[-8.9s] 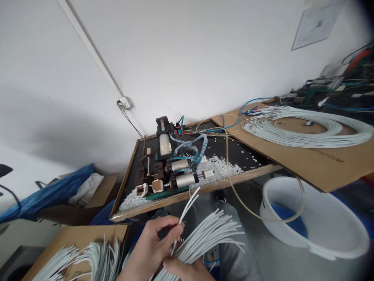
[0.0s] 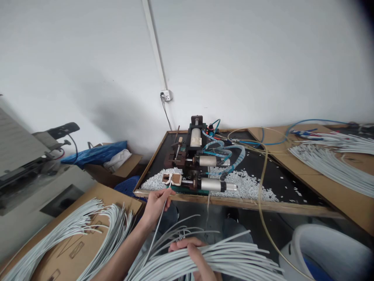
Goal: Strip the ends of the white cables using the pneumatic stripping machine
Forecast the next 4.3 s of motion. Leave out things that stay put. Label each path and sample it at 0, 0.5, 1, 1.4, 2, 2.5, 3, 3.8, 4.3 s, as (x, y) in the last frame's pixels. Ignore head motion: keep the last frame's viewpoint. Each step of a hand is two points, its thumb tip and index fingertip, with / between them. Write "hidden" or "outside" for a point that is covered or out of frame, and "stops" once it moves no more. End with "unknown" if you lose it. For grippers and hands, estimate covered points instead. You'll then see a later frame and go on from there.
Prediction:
bundle of white cables: hidden hidden (214, 267) (208, 255) (203, 258) (204, 255) (198, 257) (198, 257) (202, 254)
single white cable: hidden hidden hidden (196, 230) (194, 221) (165, 191) (167, 198) stops
left hand: (173, 188)/(176, 195) (171, 196)/(174, 201) (200, 267)/(207, 259) (196, 240)/(197, 246) (197, 225)/(196, 238) (170, 192)/(172, 193) (172, 196)/(171, 210) (172, 195)/(173, 203) (172, 194)/(173, 203)

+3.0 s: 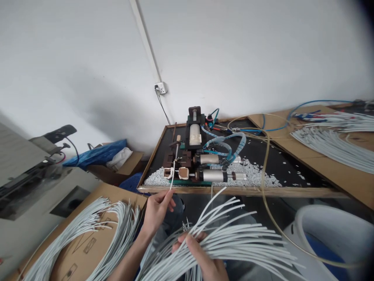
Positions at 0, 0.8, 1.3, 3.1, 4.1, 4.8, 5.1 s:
bundle of white cables: (205, 247) (205, 246) (208, 244) (207, 250) (205, 242) (208, 240) (208, 240)
left hand: (174, 190)/(175, 204) (174, 189)/(176, 197) (175, 188)/(176, 196) (188, 222)/(193, 228) (176, 192)/(177, 200) (172, 189)/(173, 196) (172, 189)/(174, 197)
right hand: (187, 232)/(180, 240) (189, 231)/(181, 238) (189, 231)/(181, 240) (186, 243)/(177, 251) (190, 226)/(185, 231) (193, 222)/(188, 227) (194, 224)/(188, 228)

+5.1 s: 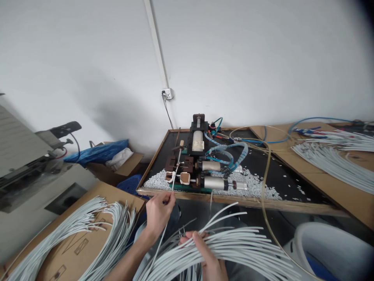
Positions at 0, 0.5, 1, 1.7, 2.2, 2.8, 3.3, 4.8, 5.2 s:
single white cable: (172, 194) (171, 192) (181, 203) hidden hidden hidden hidden hidden hidden
single white cable: hidden hidden hidden (195, 221) (170, 193) (170, 196) (170, 194) hidden hidden
single white cable: hidden hidden hidden hidden (198, 229) (195, 230) (197, 229) hidden (180, 203)
left hand: (173, 193)/(174, 201) (173, 191)/(172, 201) (181, 207)/(182, 206) (195, 223)/(195, 238) (172, 194)/(173, 198) (172, 197)/(173, 203) (171, 194)/(172, 202) (187, 221)/(195, 225) (184, 205)/(186, 215)
right hand: (194, 230)/(188, 234) (195, 232)/(189, 236) (189, 235)/(181, 242) (186, 235)/(183, 235) (188, 230)/(180, 237) stops

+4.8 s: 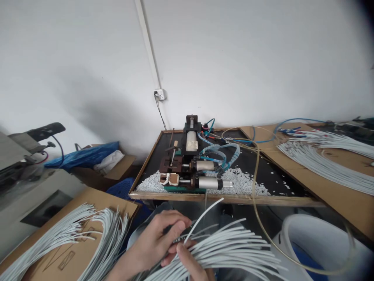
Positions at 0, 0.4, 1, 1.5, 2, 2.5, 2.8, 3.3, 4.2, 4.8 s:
bundle of white cables: hidden hidden (201, 248) (200, 249) (201, 250) (201, 251) (205, 251) (211, 259) (203, 267) (203, 255)
single white cable: hidden (175, 205) (166, 195) (165, 195) (165, 195) (165, 194) (174, 207) hidden hidden hidden
left hand: (183, 223)/(190, 226) (179, 207)/(181, 217) (169, 195)/(168, 206) (169, 196)/(169, 206) (169, 195)/(170, 206) (168, 195)/(168, 206) (176, 209)/(172, 225) (185, 251)/(193, 240) (203, 219)/(195, 235) (196, 215)/(191, 234)

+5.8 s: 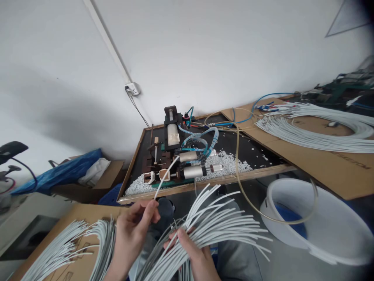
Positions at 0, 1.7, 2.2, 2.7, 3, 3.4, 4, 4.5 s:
bundle of white cables: (196, 238) hidden hidden hidden (193, 245) (190, 247) (193, 241) (192, 242)
single white cable: (154, 201) (153, 197) (153, 197) (146, 201) (175, 219) hidden hidden hidden
single white cable: hidden hidden hidden hidden hidden hidden (176, 218) (148, 197)
left hand: (155, 204)/(158, 210) (155, 196)/(160, 197) (155, 197)/(160, 198) (151, 199)/(156, 200) (174, 225)/(169, 243) (169, 239)/(171, 253) (173, 217)/(174, 233) (152, 195)/(153, 197)

